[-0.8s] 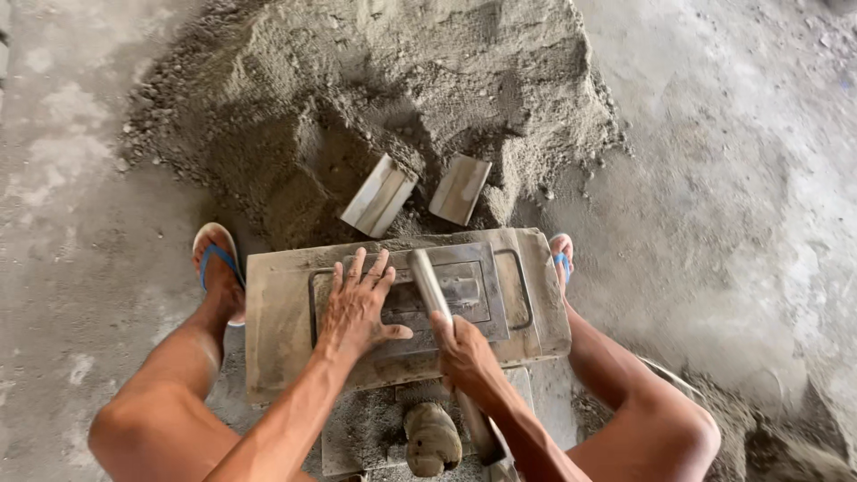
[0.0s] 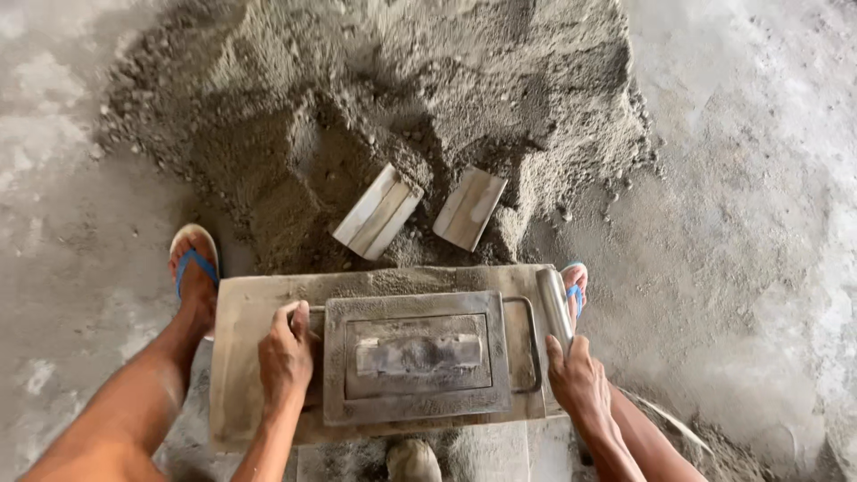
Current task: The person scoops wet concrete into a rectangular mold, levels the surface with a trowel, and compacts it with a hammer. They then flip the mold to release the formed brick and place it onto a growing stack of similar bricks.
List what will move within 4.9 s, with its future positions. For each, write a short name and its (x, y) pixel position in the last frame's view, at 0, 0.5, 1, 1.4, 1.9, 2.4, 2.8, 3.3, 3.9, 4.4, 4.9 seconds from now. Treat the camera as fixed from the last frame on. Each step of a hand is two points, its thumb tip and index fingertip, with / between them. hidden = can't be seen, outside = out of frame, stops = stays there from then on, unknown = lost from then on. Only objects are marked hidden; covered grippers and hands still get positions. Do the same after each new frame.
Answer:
steel pipe: (560, 335) (550, 349) stops
rectangular metal mold with handles: (416, 356) (415, 355) outside outside (423, 463) (419, 457) (419, 457) (419, 457) (419, 457) (419, 457) hidden
metal press lid with rounded grip: (418, 355) (417, 357) outside outside outside outside outside (341, 418) (254, 364) (258, 373) (258, 373)
fresh concrete brick: hidden hidden hidden hidden outside outside outside outside outside outside (438, 463)
left hand: (305, 318)/(304, 316) (299, 320)/(307, 333) (354, 396)/(342, 419) outside (333, 453)/(335, 462) outside outside (358, 470)/(325, 440) (273, 403)/(233, 401) outside (308, 447)/(357, 434)
right hand: (554, 347)/(566, 369) (539, 325)/(534, 315) outside (561, 478)/outside (514, 448)/(517, 449) outside outside (375, 469)/(365, 413) (340, 418)/(321, 356) outside (513, 441)/(485, 455)

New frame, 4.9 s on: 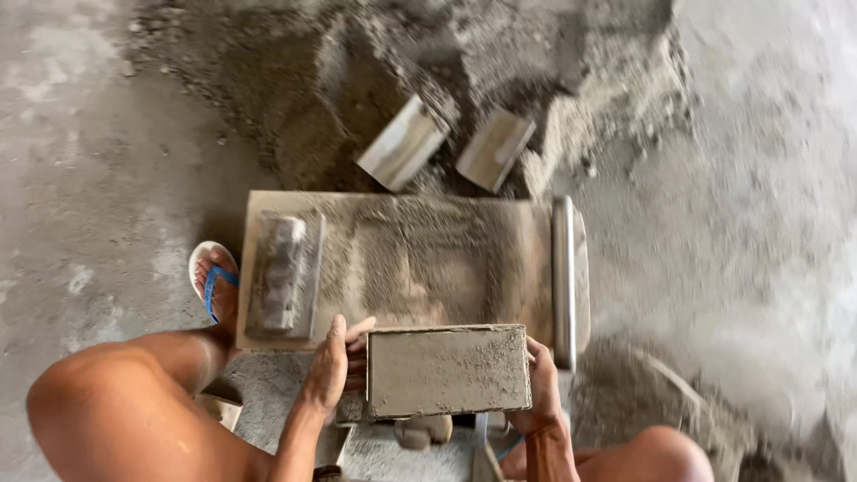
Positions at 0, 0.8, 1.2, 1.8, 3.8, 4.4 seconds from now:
fresh concrete brick: (447, 371) hidden hidden hidden outside outside

